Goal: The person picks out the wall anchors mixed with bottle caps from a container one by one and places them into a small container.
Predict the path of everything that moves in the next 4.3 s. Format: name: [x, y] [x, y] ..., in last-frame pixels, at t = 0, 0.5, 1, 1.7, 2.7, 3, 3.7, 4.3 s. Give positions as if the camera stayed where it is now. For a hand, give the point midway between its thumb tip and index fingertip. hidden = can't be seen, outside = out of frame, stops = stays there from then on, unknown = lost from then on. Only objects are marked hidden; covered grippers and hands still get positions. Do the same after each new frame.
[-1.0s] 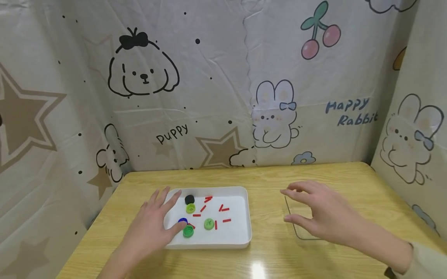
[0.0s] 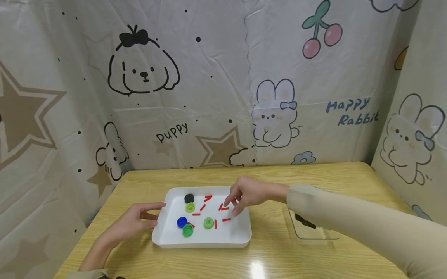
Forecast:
right hand: [228, 209] [227, 216] [227, 219] [227, 219] [227, 218] [226, 218] [226, 216] [224, 211]

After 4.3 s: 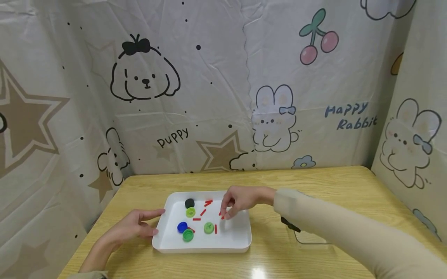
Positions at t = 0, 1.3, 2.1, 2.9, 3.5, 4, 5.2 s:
red wall anchor: [223, 217] [260, 201] [301, 207] [306, 214] [308, 216] [308, 233] [308, 233]
right hand: [224, 215] [260, 200] [299, 206] [304, 213] [306, 215] [306, 213] [245, 211]

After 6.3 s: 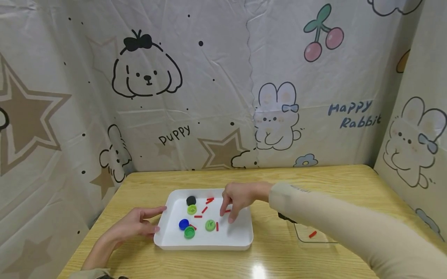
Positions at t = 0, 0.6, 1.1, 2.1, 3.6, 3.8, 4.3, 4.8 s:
right hand: [225, 216] [222, 222] stops

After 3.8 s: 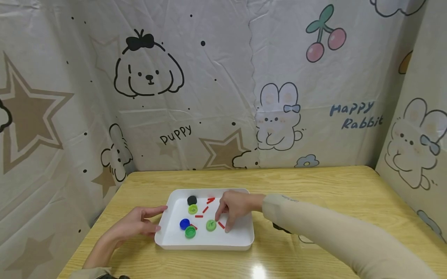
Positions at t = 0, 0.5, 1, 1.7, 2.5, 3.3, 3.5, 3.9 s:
red wall anchor: [221, 225] [221, 225] [221, 226] [222, 215] [239, 203] [285, 196] [296, 198] [310, 204]
right hand: [221, 223] [221, 224] [220, 224] [222, 214] [239, 203] [283, 197] [293, 199] [306, 204]

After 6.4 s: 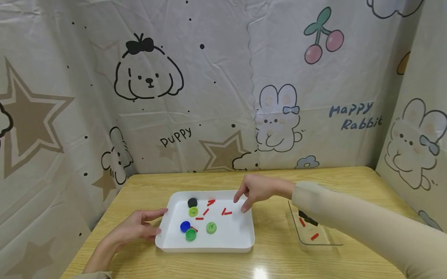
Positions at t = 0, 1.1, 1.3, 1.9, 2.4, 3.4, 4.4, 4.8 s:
right hand: [238, 206] [229, 212] stops

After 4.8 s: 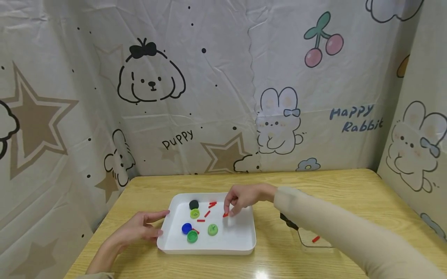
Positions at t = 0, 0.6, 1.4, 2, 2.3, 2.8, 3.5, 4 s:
red wall anchor: [226, 215] [234, 210] [262, 200] [288, 200] [298, 205] [306, 213] [309, 214] [312, 245]
right hand: [228, 213] [236, 209] [263, 200] [289, 200] [298, 204] [306, 211] [309, 212] [304, 207]

